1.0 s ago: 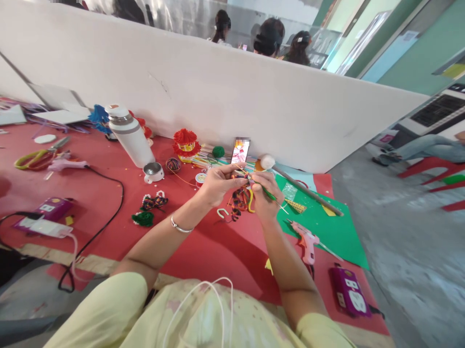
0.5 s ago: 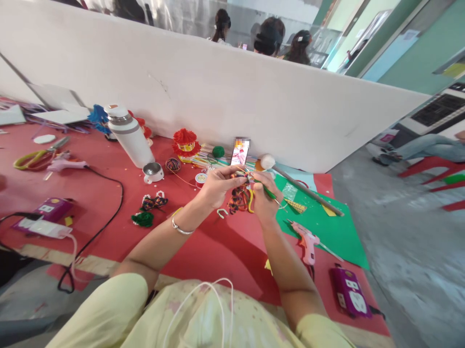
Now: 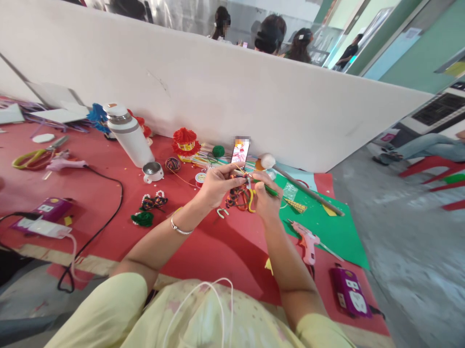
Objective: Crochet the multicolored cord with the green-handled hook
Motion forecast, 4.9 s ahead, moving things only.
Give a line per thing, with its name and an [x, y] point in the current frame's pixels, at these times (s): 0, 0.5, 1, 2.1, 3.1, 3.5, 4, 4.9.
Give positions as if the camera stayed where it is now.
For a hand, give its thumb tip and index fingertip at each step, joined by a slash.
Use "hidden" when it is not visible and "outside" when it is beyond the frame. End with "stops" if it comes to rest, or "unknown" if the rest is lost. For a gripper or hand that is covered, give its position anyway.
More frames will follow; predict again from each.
green-handled crochet hook: [270, 189] [272, 190] [275, 191] [269, 193] [264, 187] [264, 187] [263, 187] [274, 171]
multicolored crocheted cord: [236, 191] [230, 198] [229, 199] [237, 187] [237, 190] [235, 194] [238, 196] [235, 203]
right hand: [256, 182]/[252, 177] [259, 186]/[253, 180] [261, 189]/[257, 183] [253, 184]/[249, 180] [250, 176]/[247, 171] [250, 176]/[248, 172] [257, 176]/[250, 169] [263, 174]/[255, 178]

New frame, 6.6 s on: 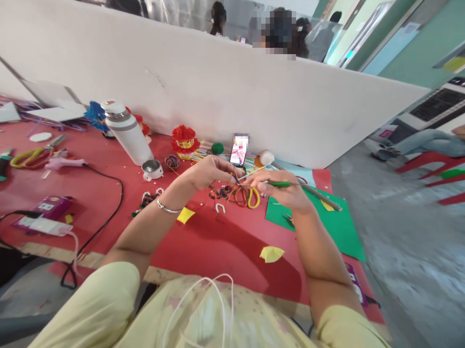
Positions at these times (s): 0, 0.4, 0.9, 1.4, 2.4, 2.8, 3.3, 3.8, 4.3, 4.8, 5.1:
green-handled crochet hook: [278, 184] [265, 187] [253, 191] [271, 208] [251, 208] [254, 199] [252, 203] [248, 202] [257, 207] [263, 204] [260, 197]
multicolored crocheted cord: [224, 191] [240, 195] [239, 182] [227, 201] [215, 219] [219, 195] [219, 205] [219, 206] [208, 209] [206, 204] [210, 207]
left hand: [237, 182]/[241, 175] [245, 175]/[246, 162] [246, 171]/[243, 159] [237, 185]/[239, 170] [227, 199]/[229, 186] [224, 185]/[224, 165] [228, 188]/[226, 161] [224, 183]/[223, 158] [216, 189]/[222, 168] [215, 190]/[226, 171] [225, 193]/[233, 176]
right hand: [256, 187]/[249, 187] [248, 179]/[243, 175] [241, 181]/[240, 172] [248, 200]/[243, 190] [234, 200]/[227, 191] [239, 187]/[233, 182] [235, 190]/[229, 186] [237, 189]/[230, 180] [234, 199]/[231, 190] [238, 202]/[234, 194] [248, 196]/[236, 191]

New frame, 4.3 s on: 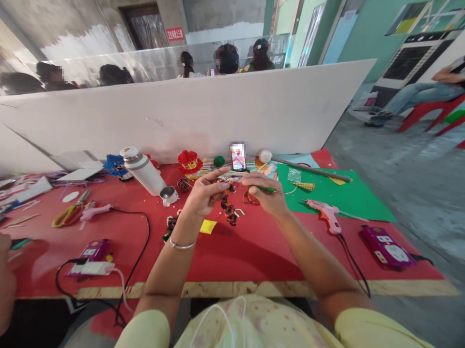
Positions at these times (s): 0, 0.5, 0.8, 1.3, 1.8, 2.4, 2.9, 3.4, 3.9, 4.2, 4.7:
green-handled crochet hook: [267, 189] [271, 185] [267, 181] [264, 183] [263, 176] [267, 162] [248, 175] [262, 189] [263, 187] [266, 185] [258, 191]
multicolored crocheted cord: [228, 205] [226, 201] [230, 203] [234, 198] [240, 199] [237, 204] [227, 189] [220, 205] [235, 215] [236, 200] [233, 204]
left hand: [230, 186]/[230, 170] [229, 187]/[233, 171] [238, 188]/[239, 173] [239, 182]/[235, 170] [237, 182]/[236, 172] [240, 187]/[241, 179] [236, 178]/[234, 172] [229, 192]/[234, 188] [238, 190]/[238, 189] [237, 193]/[237, 170] [237, 185]/[232, 163]
right hand: [247, 189]/[242, 183] [251, 191]/[246, 185] [256, 183]/[246, 184] [251, 176]/[243, 176] [255, 169]/[244, 172] [250, 174]/[245, 178] [236, 191]/[232, 187] [244, 194]/[238, 193] [249, 187]/[244, 183] [252, 182]/[247, 181] [243, 188]/[238, 185]

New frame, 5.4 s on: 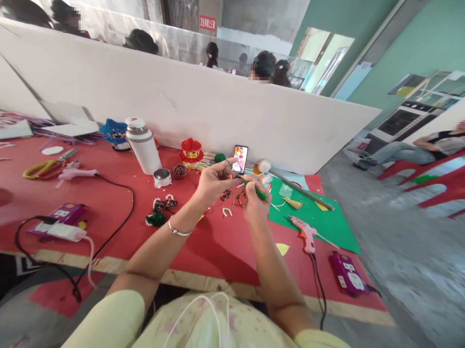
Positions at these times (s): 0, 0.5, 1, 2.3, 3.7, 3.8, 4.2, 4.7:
green-handled crochet hook: [259, 192] [259, 196] [259, 190] [261, 195] [276, 192] [276, 191] [267, 191] [262, 181]
multicolored crocheted cord: [227, 193] [232, 201] [232, 198] [232, 192] [224, 204] [226, 204] [241, 199] [236, 197]
left hand: [245, 183]/[239, 159] [247, 181]/[239, 156] [242, 178]/[240, 163] [240, 180]/[238, 171] [232, 188]/[239, 180] [235, 189]/[241, 180] [245, 186]/[243, 180] [245, 173]/[241, 176]
right hand: [248, 182]/[244, 177] [250, 183]/[247, 177] [250, 182]/[241, 175] [248, 181]/[245, 177] [257, 193]/[252, 188] [256, 192]/[251, 188] [255, 182]/[250, 179] [252, 173]/[243, 172]

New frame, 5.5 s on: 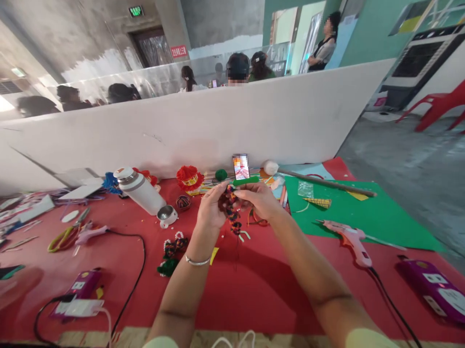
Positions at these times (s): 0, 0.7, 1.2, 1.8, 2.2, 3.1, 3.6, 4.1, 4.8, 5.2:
green-handled crochet hook: [246, 181] [245, 180] [244, 180] [245, 181] [258, 199] [275, 230] [275, 222] [283, 212] [294, 208] [277, 249]
multicolored crocheted cord: [232, 211] [233, 205] [232, 208] [233, 210] [232, 221] [236, 236] [242, 253] [245, 263] [246, 258] [244, 233]
left hand: [228, 184]/[227, 185] [228, 182]/[226, 187] [229, 182]/[225, 185] [230, 184]/[227, 186] [233, 193]/[230, 188] [238, 217]/[227, 193] [237, 228]/[238, 199] [254, 235]/[253, 210] [254, 230]/[249, 208] [247, 221]/[237, 197]
right hand: [232, 193]/[232, 193] [232, 188]/[232, 192] [232, 188]/[232, 192] [233, 185]/[232, 193] [243, 199]/[234, 189] [253, 217]/[248, 208] [257, 220]/[250, 212] [269, 222]/[259, 220] [272, 230]/[263, 229] [255, 238]/[245, 235]

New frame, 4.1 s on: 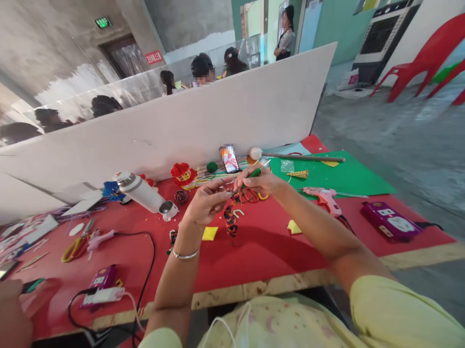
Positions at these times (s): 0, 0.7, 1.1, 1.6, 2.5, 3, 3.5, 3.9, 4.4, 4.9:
green-handled crochet hook: [254, 174] [257, 167] [254, 203] [255, 202] [252, 191] [244, 198] [248, 187] [250, 187] [257, 183] [259, 178]
multicolored crocheted cord: [230, 217] [233, 215] [229, 198] [235, 213] [224, 205] [227, 203] [217, 218] [218, 221] [217, 216] [215, 218]
left hand: [233, 194]/[233, 179] [234, 192]/[232, 181] [228, 187]/[221, 174] [227, 196]/[228, 183] [232, 191]/[224, 177] [222, 184]/[219, 173] [221, 189]/[217, 174] [216, 190]/[215, 178] [218, 194]/[221, 180] [219, 195]/[218, 188]
right hand: [243, 182]/[238, 186] [243, 184]/[239, 188] [237, 200]/[228, 197] [239, 204]/[230, 203] [237, 189]/[231, 186] [231, 192]/[224, 187] [233, 191]/[224, 188] [234, 194]/[224, 189] [240, 193]/[230, 191] [242, 189]/[236, 189]

